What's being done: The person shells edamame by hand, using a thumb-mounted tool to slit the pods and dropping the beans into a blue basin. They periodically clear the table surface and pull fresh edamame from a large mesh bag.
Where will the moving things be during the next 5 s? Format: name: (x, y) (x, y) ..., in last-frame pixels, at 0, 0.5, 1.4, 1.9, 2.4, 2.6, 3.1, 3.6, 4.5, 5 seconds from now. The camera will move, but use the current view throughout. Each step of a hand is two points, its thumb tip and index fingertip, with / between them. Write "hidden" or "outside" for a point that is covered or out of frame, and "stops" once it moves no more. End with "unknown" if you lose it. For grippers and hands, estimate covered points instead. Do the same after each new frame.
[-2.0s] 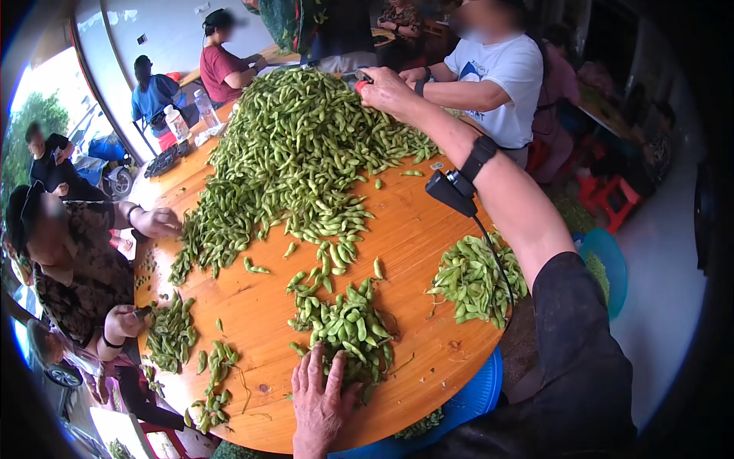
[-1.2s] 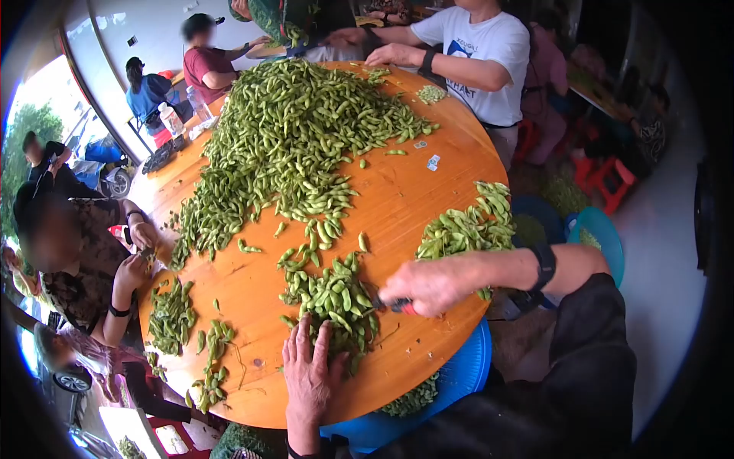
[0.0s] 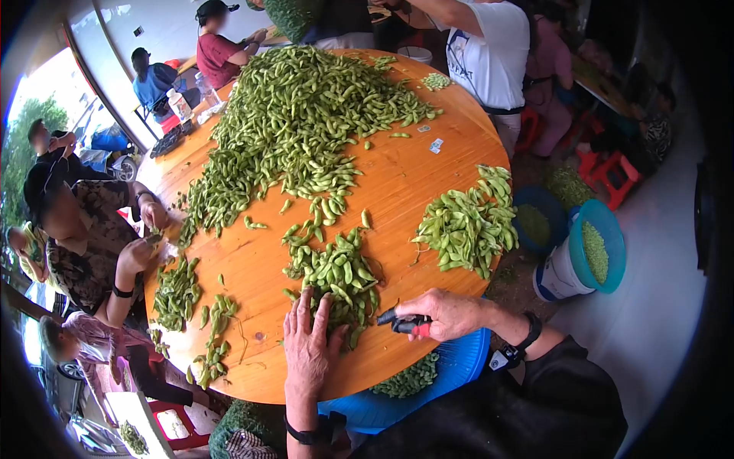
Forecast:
bunch of green edamame pods: (319, 164) (319, 164) (311, 148) (292, 201) (321, 219) stops
right hand: (417, 326)/(393, 323) (371, 192)/(371, 196) (331, 135)/(327, 129) (303, 184)/(292, 178) (386, 207)/(374, 206) (377, 218)/(381, 213) (377, 228)/(378, 218) (365, 241)/(358, 227) (380, 282)/(369, 281) (381, 283)/(365, 285)

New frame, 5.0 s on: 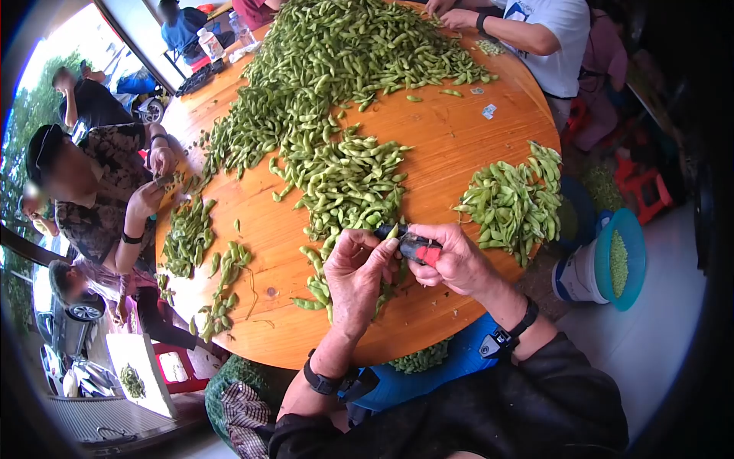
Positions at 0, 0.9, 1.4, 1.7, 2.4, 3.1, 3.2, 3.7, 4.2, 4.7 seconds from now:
green edamame pod: (392, 233) (393, 235) (403, 254) (399, 258) (397, 242) (467, 200) hidden hidden hidden hidden
left hand: (391, 241)/(379, 247) (395, 243)/(388, 228) (402, 252)/(411, 252) (391, 244)/(399, 255) (403, 244)/(415, 251) (344, 223)/(403, 222) (349, 228)/(408, 227) (377, 297)/(389, 288) (381, 240)/(376, 230) (397, 238)/(394, 233)
right hand: (419, 254)/(400, 254) (419, 254)/(407, 237) (411, 250)/(402, 228) (408, 251)/(401, 232) (412, 237)/(402, 233) (484, 195)/(473, 173) (499, 194)/(493, 176) (537, 210)/(533, 188) (469, 243)/(457, 229) (429, 238)/(420, 236)

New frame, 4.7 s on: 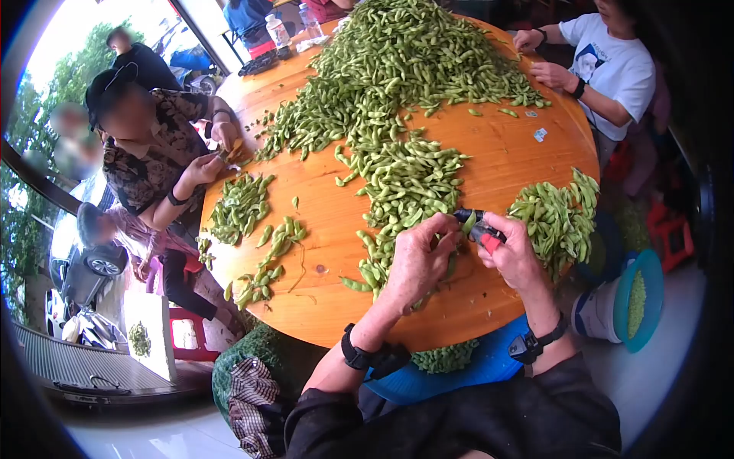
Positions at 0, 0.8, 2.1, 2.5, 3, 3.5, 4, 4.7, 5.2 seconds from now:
green edamame pod: (468, 224) (466, 220) (496, 223) hidden hidden hidden hidden hidden hidden
green edamame pod: hidden hidden hidden hidden hidden hidden (466, 228) (476, 234) (479, 253)
left hand: (454, 233)/(452, 228) (454, 231)/(456, 237) (433, 221)/(426, 209) (388, 276)/(390, 268) (460, 241)/(447, 229) (453, 233)/(455, 219) (464, 237)/(471, 235) (466, 246)/(464, 244) (467, 248)/(470, 233)
right hand: (480, 237)/(473, 235) (490, 239)/(470, 230) (510, 237)/(505, 234) (582, 242)/(580, 222) (508, 225)/(506, 206) (591, 240)/(595, 228) (581, 252)/(586, 239) (496, 258)/(485, 260) (500, 258)/(485, 252)

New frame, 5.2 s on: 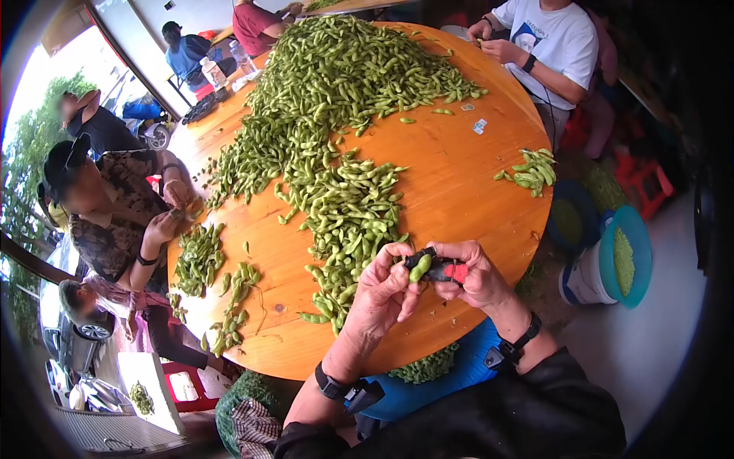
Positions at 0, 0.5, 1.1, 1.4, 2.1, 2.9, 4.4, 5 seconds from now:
green edamame pod: (420, 269) (414, 264) (394, 260) (432, 259) (546, 205) hidden hidden hidden
green edamame pod: hidden hidden hidden hidden hidden (395, 249) (418, 270) (404, 262)
left hand: (404, 267)/(407, 250) (412, 275)/(411, 255) (400, 264)/(412, 242) (419, 278)/(434, 268) (353, 282)/(361, 264) (387, 262)/(389, 265) (412, 269)/(417, 261) (398, 260)/(411, 247)
right hand: (444, 269)/(426, 267) (437, 275)/(427, 269) (416, 283)/(404, 262) (454, 268)/(443, 261) (530, 244)/(523, 223) (414, 263)/(405, 264) (433, 284)/(430, 279) (426, 292)/(417, 269)

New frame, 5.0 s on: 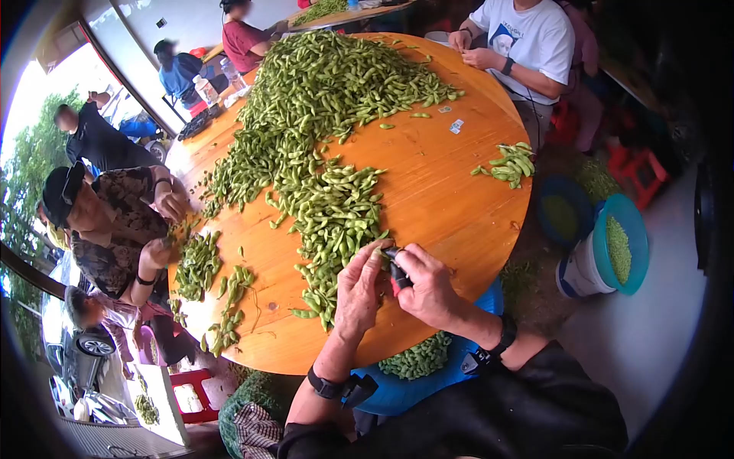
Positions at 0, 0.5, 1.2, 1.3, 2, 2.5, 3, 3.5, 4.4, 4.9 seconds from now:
green edamame pod: (380, 252) (380, 255) (382, 262) (384, 260) (393, 266) (401, 270) (491, 223) (512, 213) stops
left hand: (376, 252)/(389, 240) (378, 258)/(387, 240) (375, 263)/(386, 246) (377, 264)/(389, 248) (381, 265)/(392, 268) (397, 280)/(409, 282) (421, 344)/(433, 334) (356, 265)/(352, 259) (388, 290)/(385, 276) (393, 290)/(399, 275)
right hand: (405, 281)/(394, 259) (397, 280)/(391, 257) (398, 285)/(393, 261) (401, 282)/(395, 258) (410, 275)/(402, 265) (408, 275)/(401, 257) (497, 223)/(496, 206) (478, 247)/(465, 226) (420, 282)/(405, 283) (425, 297)/(418, 289)

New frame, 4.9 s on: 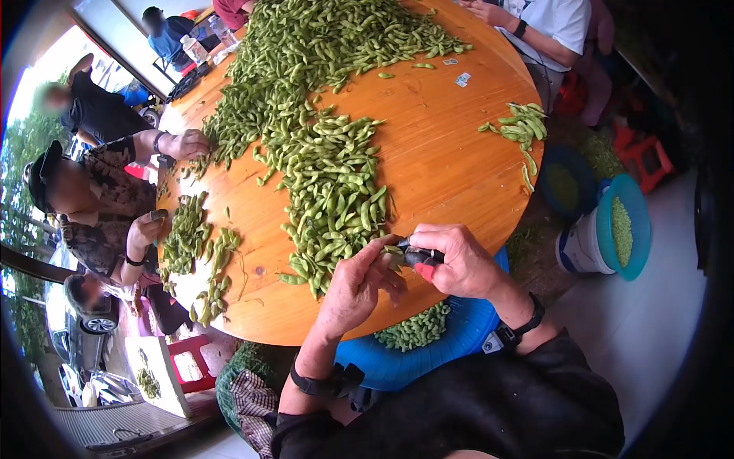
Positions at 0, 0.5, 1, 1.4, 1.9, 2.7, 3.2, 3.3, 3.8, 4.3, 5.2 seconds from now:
green edamame pod: (393, 250) (388, 246) (489, 165) stops
green edamame pod: hidden hidden hidden hidden (401, 246) (401, 271) (464, 161) (462, 145) stops
green edamame pod: hidden hidden hidden hidden hidden hidden hidden hidden (407, 238) (409, 265) (412, 266)
left hand: (389, 256)/(396, 239) (394, 252)/(404, 234) (371, 230)/(364, 221) (358, 227)/(360, 217) (398, 253)/(399, 249) (404, 274)/(406, 274) (396, 288)/(408, 284) (375, 241)/(376, 234) (399, 244)/(399, 245) (402, 270)/(409, 268) (402, 272)/(406, 272)
right hand: (425, 266)/(417, 257) (415, 272)/(406, 249) (499, 205)/(492, 176) (451, 238)/(430, 208) (426, 261)/(415, 249) (431, 279)/(422, 268) (518, 198)/(503, 164) (515, 205)/(501, 171) (441, 253)/(415, 229) (429, 259)/(414, 260) (435, 267)/(421, 265)

